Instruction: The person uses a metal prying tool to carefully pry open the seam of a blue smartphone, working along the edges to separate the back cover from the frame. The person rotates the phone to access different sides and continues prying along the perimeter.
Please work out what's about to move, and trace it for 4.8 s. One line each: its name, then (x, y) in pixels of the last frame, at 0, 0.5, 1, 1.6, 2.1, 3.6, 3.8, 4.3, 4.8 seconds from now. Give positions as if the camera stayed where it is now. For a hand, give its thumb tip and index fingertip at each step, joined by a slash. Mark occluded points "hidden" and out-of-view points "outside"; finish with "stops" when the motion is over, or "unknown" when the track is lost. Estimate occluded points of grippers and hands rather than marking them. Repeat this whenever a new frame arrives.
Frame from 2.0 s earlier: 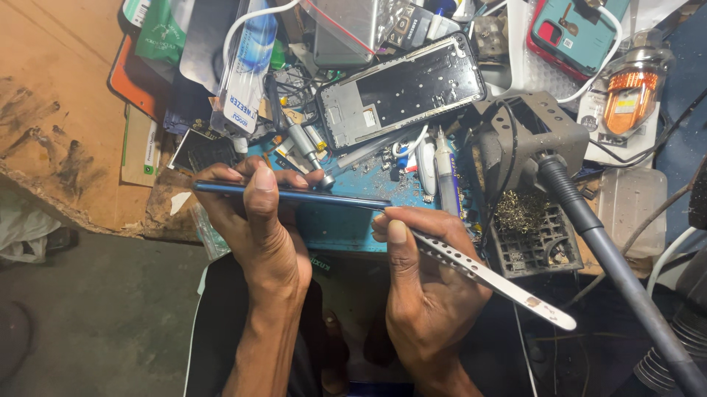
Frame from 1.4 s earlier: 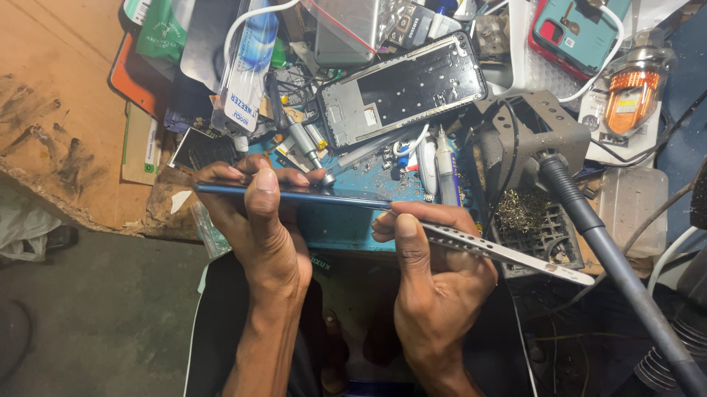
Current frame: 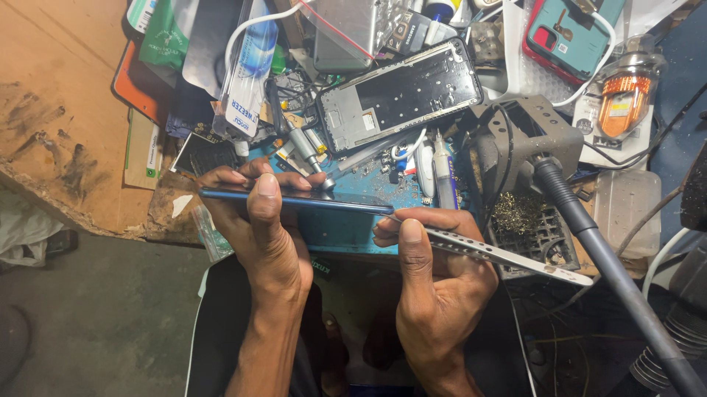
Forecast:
blue smartphone: (296, 201) (297, 200) (293, 199) (297, 201) (302, 195) (314, 204) stops
perforated metal tweezers: (493, 254) (472, 290) (450, 298) (434, 294) (471, 298) (428, 216) (425, 219) (422, 220) (434, 220)
green cordless rotary tool: hidden hidden hidden hidden hidden hidden hidden (48, 273) (184, 146)
left hand: (271, 182)/(238, 173) (269, 181)/(236, 171) (268, 184)/(235, 160) (274, 188)/(245, 160) (271, 184)/(243, 153) (190, 188)/(147, 160) (182, 211)/(140, 182) (170, 282)/(130, 256) (212, 201)/(201, 182)
right hand: (408, 223)/(404, 215) (389, 245)/(383, 232) (383, 242)/(380, 219) (368, 243)/(367, 218) (395, 240)/(392, 215) (370, 217)/(381, 195) (369, 221)/(380, 197) (370, 221)/(379, 197) (367, 223)/(375, 201)

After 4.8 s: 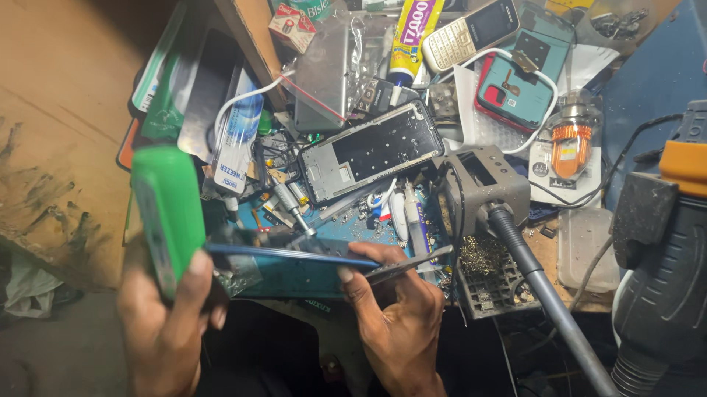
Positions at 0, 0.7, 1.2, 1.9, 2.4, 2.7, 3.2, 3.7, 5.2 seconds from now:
blue smartphone: (289, 254) (292, 254) (293, 258) (292, 260) (298, 259) (295, 261) (292, 261) (302, 254) (262, 245)
perforated metal tweezers: (407, 265) (409, 271) (408, 273) (404, 274) (411, 273) (407, 274) (407, 274) (419, 267) (434, 297)
green cordless rotary tool: (169, 218) (258, 146) (251, 137) (248, 155) (165, 79) (177, 92) (224, 112) stops
left hand: (199, 258)/(191, 239) (253, 185)/(237, 129) (243, 156)/(218, 129) (233, 197)/(218, 166) (183, 129)/(142, 86) (202, 144)/(158, 101) (219, 162)/(171, 122) (187, 219)/(201, 200) (244, 240)/(206, 230)
right hand: (344, 270)/(351, 248) (344, 271)/(351, 253) (345, 273)/(352, 254) (341, 274)/(352, 254) (346, 273)/(355, 255) (342, 275)/(353, 256) (343, 276)/(351, 257) (349, 268)/(360, 251) (384, 273)/(383, 262)

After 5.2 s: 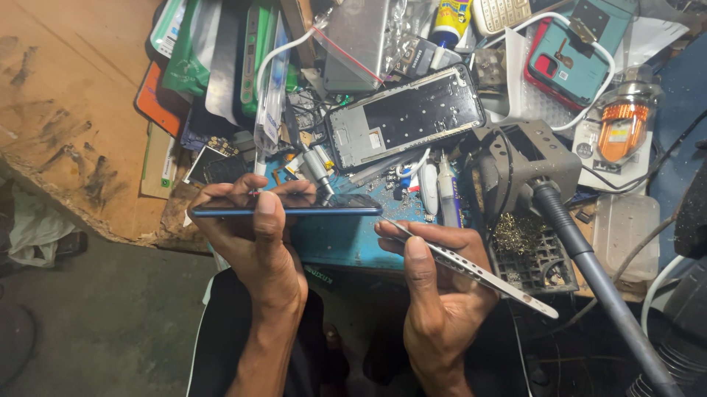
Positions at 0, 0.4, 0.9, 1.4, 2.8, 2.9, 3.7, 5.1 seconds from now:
perforated metal tweezers: (468, 268) (471, 264) (468, 269) (473, 279) (474, 258) (473, 258) (470, 262) (455, 292)
left hand: (271, 198)/(228, 187) (272, 198)/(228, 188) (275, 198)/(223, 175) (253, 194)/(209, 173) (282, 196)/(229, 177) (283, 196)/(229, 177) (286, 195)/(232, 181) (285, 190)/(228, 182)
right hand: (417, 242)/(415, 231) (417, 238)/(415, 228) (409, 241)/(405, 231) (412, 245)/(413, 232) (412, 236)/(410, 229) (412, 236)/(410, 229) (408, 235)/(406, 230) (388, 246)/(393, 238)

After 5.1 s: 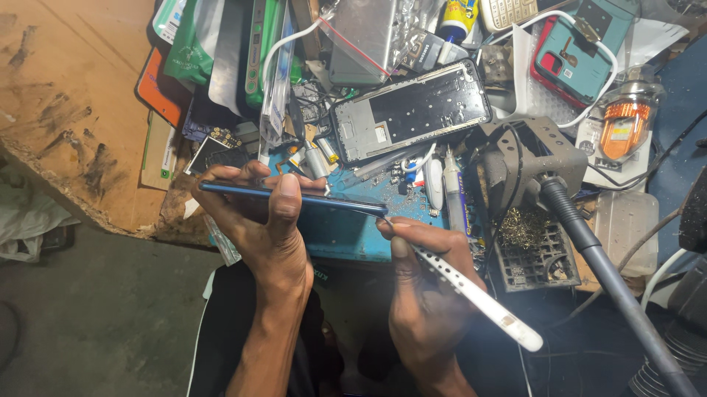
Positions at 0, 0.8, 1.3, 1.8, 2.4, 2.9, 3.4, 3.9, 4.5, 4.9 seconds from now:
blue smartphone: (296, 196) (302, 204) (303, 204) (303, 203) (312, 184) (302, 204) (308, 211) (311, 214) (310, 228) (310, 231)
perforated metal tweezers: (464, 285) (486, 251) (469, 262) (459, 260) (483, 248) (429, 223) (423, 222) (424, 226) (434, 279) (432, 275)
left hand: (294, 180)/(234, 171) (304, 188)/(237, 169) (313, 191)/(238, 175) (316, 195)/(239, 178) (340, 198)/(214, 112) (330, 183)/(265, 114) (335, 190)/(276, 127) (333, 190)/(287, 129) (328, 192)/(308, 141) (330, 194)/(313, 145)
right hand: (397, 238)/(402, 231) (408, 228)/(410, 222) (392, 228)/(395, 221) (382, 226)/(384, 219) (407, 227)/(402, 218) (397, 234)/(375, 234) (386, 239)/(379, 225) (379, 250)/(376, 243) (358, 281)/(377, 273) (354, 270)/(373, 265)

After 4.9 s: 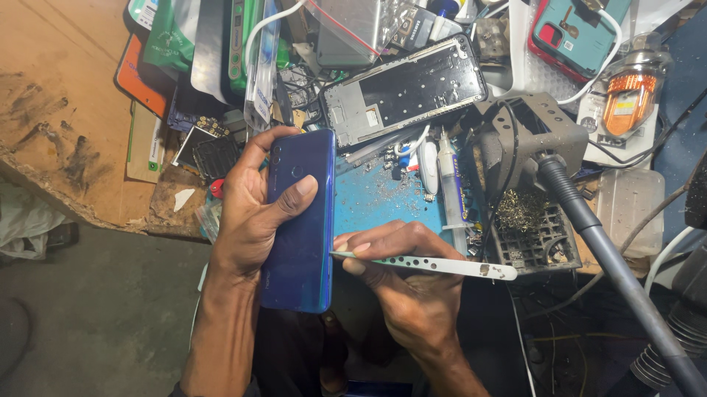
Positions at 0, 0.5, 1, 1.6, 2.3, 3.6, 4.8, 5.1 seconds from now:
blue smartphone: (298, 222) (300, 224) (297, 230) (304, 247) (308, 256) (332, 247) (343, 168) (340, 174)
perforated metal tweezers: (424, 264) (424, 251) (425, 263) (437, 231) (450, 214) (465, 216) (433, 253) (421, 264)
left hand: (316, 183)/(299, 133) (315, 182)/(302, 134) (319, 191)/(310, 140) (321, 200)/(322, 146) (329, 212)/(332, 152) (369, 229)/(342, 151) (375, 174)/(313, 94) (355, 197)/(315, 91)
right hand: (344, 261)/(362, 255) (344, 244)/(363, 240) (338, 242)/(355, 243) (371, 215)/(374, 211) (385, 197)/(386, 192) (405, 187)/(402, 171) (375, 220)/(371, 188) (369, 217)/(362, 184)

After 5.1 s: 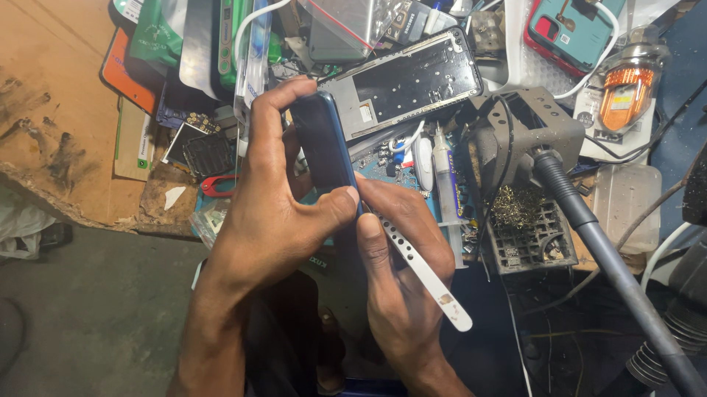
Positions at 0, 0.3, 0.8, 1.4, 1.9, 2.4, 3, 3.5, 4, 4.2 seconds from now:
blue smartphone: (334, 171) (329, 171) (327, 179) (310, 193) (308, 196) (309, 207) (314, 189) (317, 189) (317, 201) (315, 203)
perforated metal tweezers: (415, 262) (407, 268) (430, 230) (446, 228) (441, 230) (436, 232) (428, 231) (442, 223) (441, 225) (441, 218)
left hand: (349, 195)/(307, 86) (346, 196)/(309, 84) (359, 162)/(294, 90) (332, 162)/(291, 104) (332, 165)/(296, 105) (341, 174)/(312, 113) (332, 150)/(285, 95) (311, 160)/(311, 108) (236, 144)/(297, 93) (243, 145)/(302, 105)
right hand: (362, 215)/(356, 181) (354, 219)/(353, 181) (384, 199)/(379, 173) (397, 225)/(382, 212) (397, 229)/(380, 213) (385, 235)/(370, 228) (367, 217)/(354, 203) (392, 213)/(374, 200) (373, 223)/(380, 213) (377, 229)/(381, 222)

